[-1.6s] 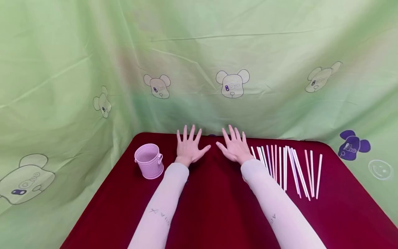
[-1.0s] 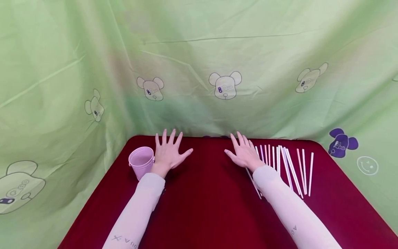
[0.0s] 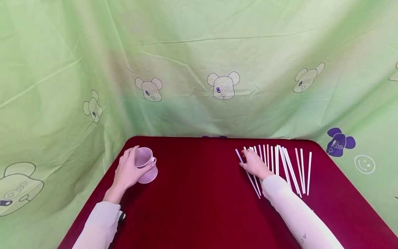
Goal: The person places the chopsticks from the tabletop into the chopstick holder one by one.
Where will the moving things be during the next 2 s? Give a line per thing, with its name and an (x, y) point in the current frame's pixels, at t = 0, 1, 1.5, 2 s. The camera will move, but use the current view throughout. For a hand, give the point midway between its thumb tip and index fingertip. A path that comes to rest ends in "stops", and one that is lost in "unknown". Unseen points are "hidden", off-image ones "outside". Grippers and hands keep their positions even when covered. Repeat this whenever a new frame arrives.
small pink bucket holder: (145, 165) (155, 161) (183, 161) (202, 162)
purple chopstick: (248, 174) (246, 173) (242, 161) (229, 135)
left hand: (149, 154) (158, 156) (189, 155) (207, 157)
right hand: (246, 158) (249, 163) (247, 148) (235, 124)

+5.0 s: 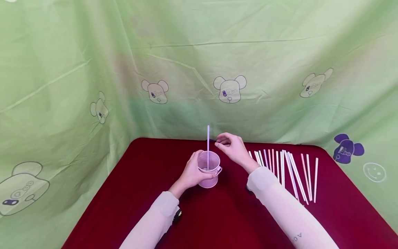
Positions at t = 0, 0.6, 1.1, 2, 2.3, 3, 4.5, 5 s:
right hand: (221, 141) (249, 142) (277, 153) (308, 164) (314, 165) (323, 171) unknown

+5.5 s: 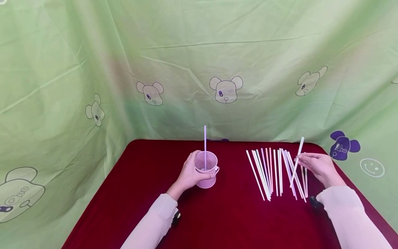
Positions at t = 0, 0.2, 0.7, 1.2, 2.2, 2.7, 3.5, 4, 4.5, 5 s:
pale mint chopstick: hidden (289, 158) (273, 150) (249, 136) (216, 141) (211, 146) (208, 149) stops

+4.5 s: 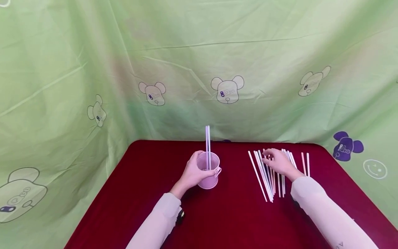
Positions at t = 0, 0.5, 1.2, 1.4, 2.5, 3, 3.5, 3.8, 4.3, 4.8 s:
pale green chopstick: (309, 172) (309, 172) (309, 172) (309, 175) hidden hidden (305, 171) (296, 164) (272, 143) (245, 130)
right hand: (268, 157) (288, 162) (312, 164) (315, 166) unknown

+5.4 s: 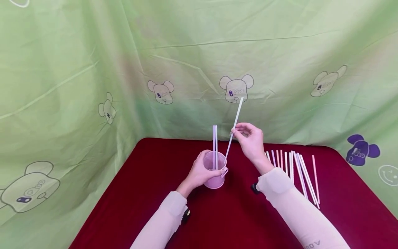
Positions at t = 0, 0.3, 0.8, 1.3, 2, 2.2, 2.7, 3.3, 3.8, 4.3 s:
pale green chopstick: (233, 130) (230, 140) (225, 146) (224, 146) (220, 149) stops
right hand: (238, 129) (235, 139) (230, 148) (228, 148) (225, 152) (223, 154) (228, 152) (264, 150) (294, 159) (315, 168)

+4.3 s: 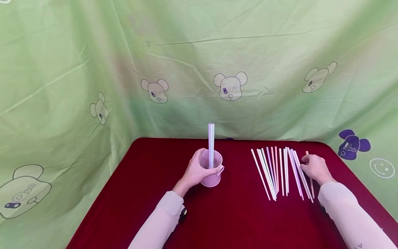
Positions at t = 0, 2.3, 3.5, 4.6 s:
salmon pink chopstick: (310, 175) hidden (272, 139) (228, 127)

